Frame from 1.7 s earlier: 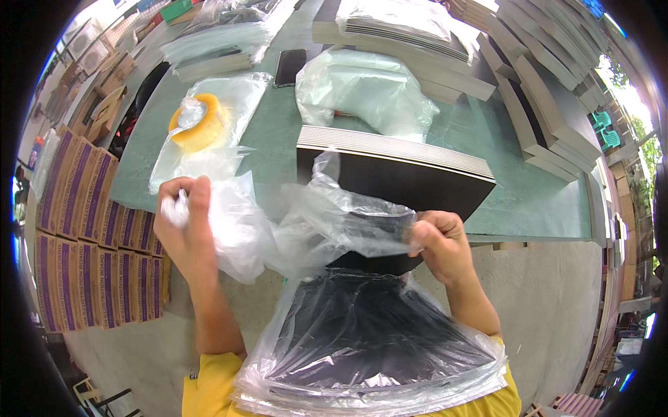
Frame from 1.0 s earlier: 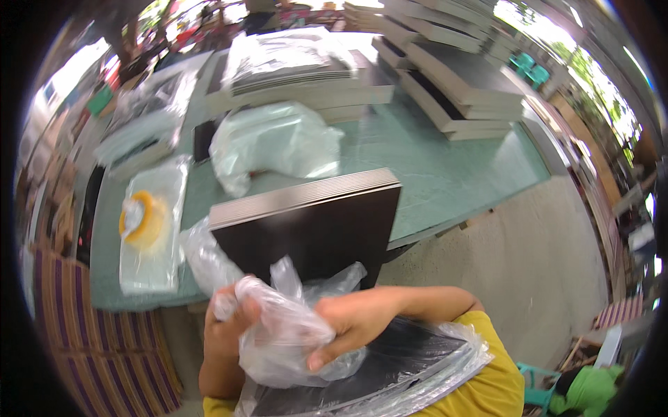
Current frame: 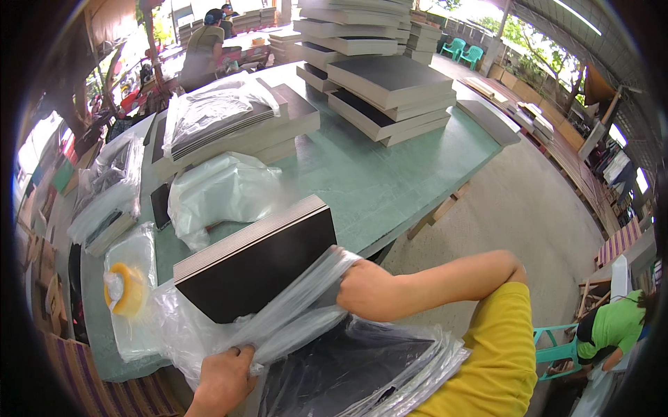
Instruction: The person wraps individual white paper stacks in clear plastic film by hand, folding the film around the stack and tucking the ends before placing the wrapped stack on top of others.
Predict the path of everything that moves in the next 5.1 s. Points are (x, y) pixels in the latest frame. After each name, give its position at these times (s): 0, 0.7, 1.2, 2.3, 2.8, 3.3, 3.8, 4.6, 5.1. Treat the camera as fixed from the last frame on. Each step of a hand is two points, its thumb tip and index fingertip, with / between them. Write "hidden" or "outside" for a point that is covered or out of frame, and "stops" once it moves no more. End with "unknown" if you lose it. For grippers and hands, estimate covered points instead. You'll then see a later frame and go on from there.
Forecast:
bunch of clear plastic bags: (188, 334) (161, 349) (223, 355) (217, 374) (235, 368) (213, 364) (226, 363) (248, 358) (242, 354)
black and white board: (261, 269) (261, 269) (262, 280) (299, 347) (314, 357) (331, 375) (308, 379) stops
clear plastic bag: (297, 308) (309, 285) (259, 286) (301, 346) (317, 356) (332, 375) (308, 379) stops
clear plastic bag: hidden hidden hidden hidden hidden hidden hidden (274, 316) (261, 322)
left hand: (254, 383)/(251, 363) (262, 398)/(252, 390) (175, 319)/(164, 286) (273, 366)/(264, 355) (215, 360)/(209, 357) (283, 360)/(279, 359) (178, 315)/(187, 317) (243, 332)/(236, 325) (218, 308)/(226, 324)
right hand: (359, 304)/(361, 302) (336, 214)/(331, 186) (355, 241)/(323, 211) (336, 314)/(336, 310) (350, 287)/(350, 287) (324, 345)/(321, 345) (310, 336)/(307, 329) (298, 292)/(297, 288) (317, 337)/(304, 323)

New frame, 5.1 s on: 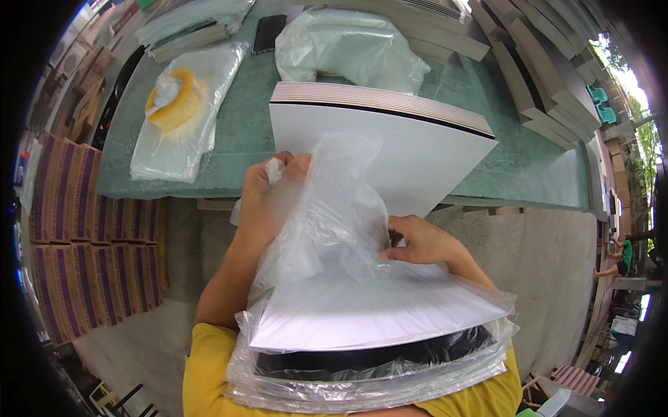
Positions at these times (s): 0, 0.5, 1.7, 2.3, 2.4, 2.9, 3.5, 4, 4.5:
bunch of clear plastic bags: (297, 229) (286, 227) (196, 213) (233, 152) (229, 156) (239, 163) (221, 172) (225, 164) (238, 131)
black and white board: (376, 162) (376, 162) (376, 162) (376, 162) (376, 162) (376, 162) (376, 162) (376, 162) (374, 213)
clear plastic bag: (339, 203) (329, 207) (299, 190) (330, 232) (340, 227) (380, 215) (373, 216) (299, 186) (408, 230)
left hand: (307, 161)/(300, 184) (272, 173)/(271, 193) (217, 160)/(199, 153) (328, 188)/(331, 179) (334, 230)/(339, 211) (303, 273)/(300, 262) (295, 255)/(292, 241) (191, 161)/(178, 136) (241, 197)/(245, 166)
right hand: (379, 253)/(374, 229) (390, 191)/(382, 196) (385, 204)/(385, 215) (367, 267)/(358, 258) (376, 257)/(360, 245) (426, 251)/(436, 228) (433, 242)/(422, 223) (451, 203)/(441, 171) (498, 232)/(485, 203)

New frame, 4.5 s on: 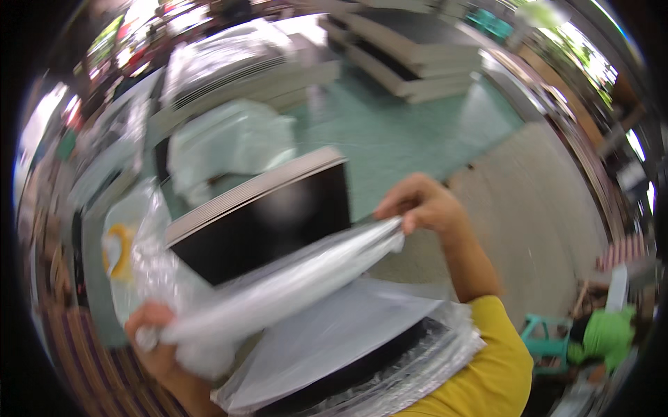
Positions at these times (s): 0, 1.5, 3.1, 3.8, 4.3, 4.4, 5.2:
bunch of clear plastic bags: (157, 276) (225, 317) (191, 297) (167, 335) (179, 298) (173, 290) (189, 238)
black and white board: (287, 279) (363, 364) (346, 362) stops
clear plastic bag: (287, 292) (367, 364) (346, 362) stops
clear plastic bag: hidden hidden (284, 311) (286, 284) (281, 300) (262, 287) (254, 329)
left hand: (183, 317)/(172, 297) (301, 307)/(295, 297) (276, 298)/(249, 267) (151, 341)/(146, 333) (276, 290)/(268, 290) (234, 293)/(225, 294) (201, 307)/(217, 297)
right hand: (400, 233)/(373, 216) (327, 322)/(321, 315) (274, 273)/(278, 281) (340, 223)/(337, 233) (267, 243)/(277, 276) (291, 221)/(297, 261) (292, 354)/(291, 345)

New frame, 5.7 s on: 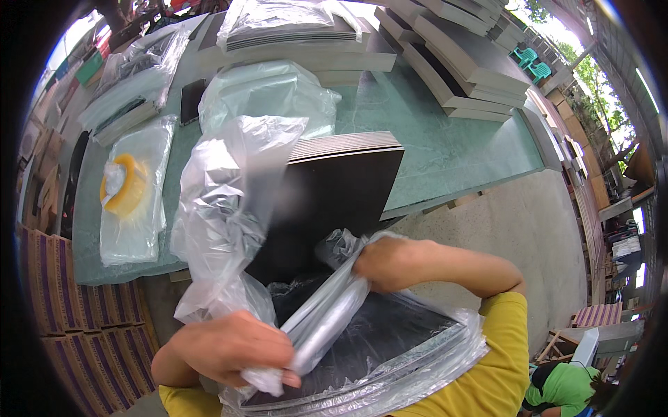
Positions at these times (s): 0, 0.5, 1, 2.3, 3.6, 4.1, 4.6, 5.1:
bunch of clear plastic bags: (228, 214) (229, 241) (204, 232) (148, 211) (209, 289) (209, 282) (208, 263) (166, 203)
black and white board: (318, 208) (318, 208) (318, 208) (309, 214) (332, 329) (331, 326) (338, 332) (326, 332)
clear plastic bag: (329, 302) (365, 260) (300, 270) (316, 227) (332, 329) (331, 326) (338, 332) (326, 332)
left hand: (272, 396)/(290, 372) (289, 370)/(302, 365) (234, 324)/(234, 312) (180, 239)/(185, 188) (256, 299)/(254, 295) (254, 291)/(251, 289) (288, 308)/(285, 306) (161, 213)/(196, 214)
right hand: (369, 289)/(362, 277) (379, 216)/(369, 196) (363, 257)/(357, 247) (411, 206)/(394, 160) (358, 269)/(356, 269) (378, 250)/(373, 245) (338, 297)/(329, 294) (315, 259)/(317, 258)

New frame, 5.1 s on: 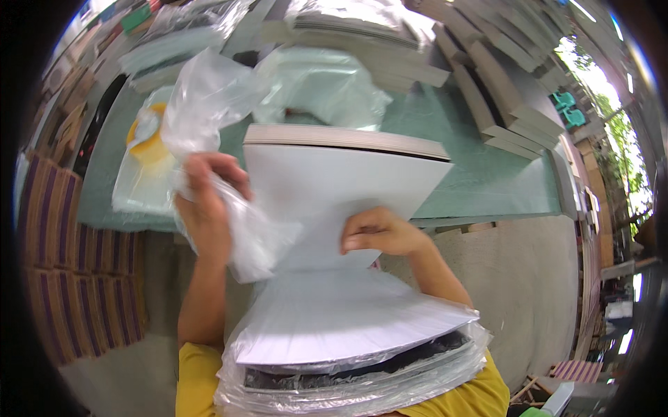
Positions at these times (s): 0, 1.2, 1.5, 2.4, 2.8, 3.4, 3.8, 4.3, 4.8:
bunch of clear plastic bags: (214, 156) (225, 229) (217, 220) (226, 220) (211, 249) (202, 246) (154, 257) (183, 172) (182, 207)
clear plastic bag: hidden (325, 246) (343, 244) (337, 281) (286, 250) (252, 242) (348, 228) (361, 252) (262, 235)
left hand: (208, 165)/(241, 175) (277, 206)/(278, 210) (240, 228)/(242, 220) (346, 250)/(330, 252) (180, 250)/(176, 246) (191, 242)/(190, 241) (121, 253)/(119, 245) (293, 255)/(289, 250) (222, 223)/(219, 221)
right hand: (344, 249)/(344, 249) (352, 223)/(352, 237) (419, 190)/(403, 204) (364, 210)/(362, 235) (468, 191)/(457, 203) (290, 235)/(296, 235) (436, 201)/(427, 209) (350, 226)/(351, 234) (389, 195)/(381, 227)

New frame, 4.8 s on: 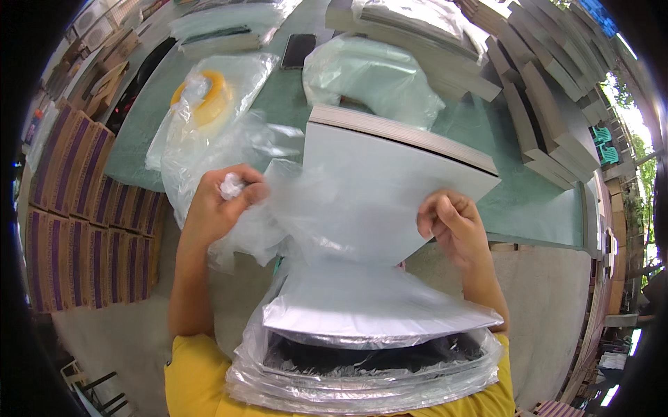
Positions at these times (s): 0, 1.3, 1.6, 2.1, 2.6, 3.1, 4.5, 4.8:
bunch of clear plastic bags: (230, 172) (254, 162) (261, 174) (285, 185) (284, 171) (233, 162) (264, 242) (269, 235)
black and white board: (384, 190) (384, 190) (384, 190) (384, 190) (384, 190) (384, 190) (382, 298) (375, 306)
clear plastic bag: (308, 214) (400, 207) (409, 228) (410, 265) (433, 235) (408, 225) (382, 298) (375, 306)
left hand: (269, 195)/(266, 192) (376, 276)/(379, 253) (382, 221)/(378, 211) (367, 321)/(407, 304) (341, 295)/(341, 293) (295, 273)/(289, 268) (294, 252)/(288, 248) (325, 320)/(337, 309)
right hand: (440, 195)/(426, 225) (466, 216)/(461, 199) (425, 219)/(412, 211) (406, 285)/(402, 278) (452, 258)/(449, 249) (496, 195)/(495, 182) (412, 261)/(411, 255) (468, 315)/(432, 313)

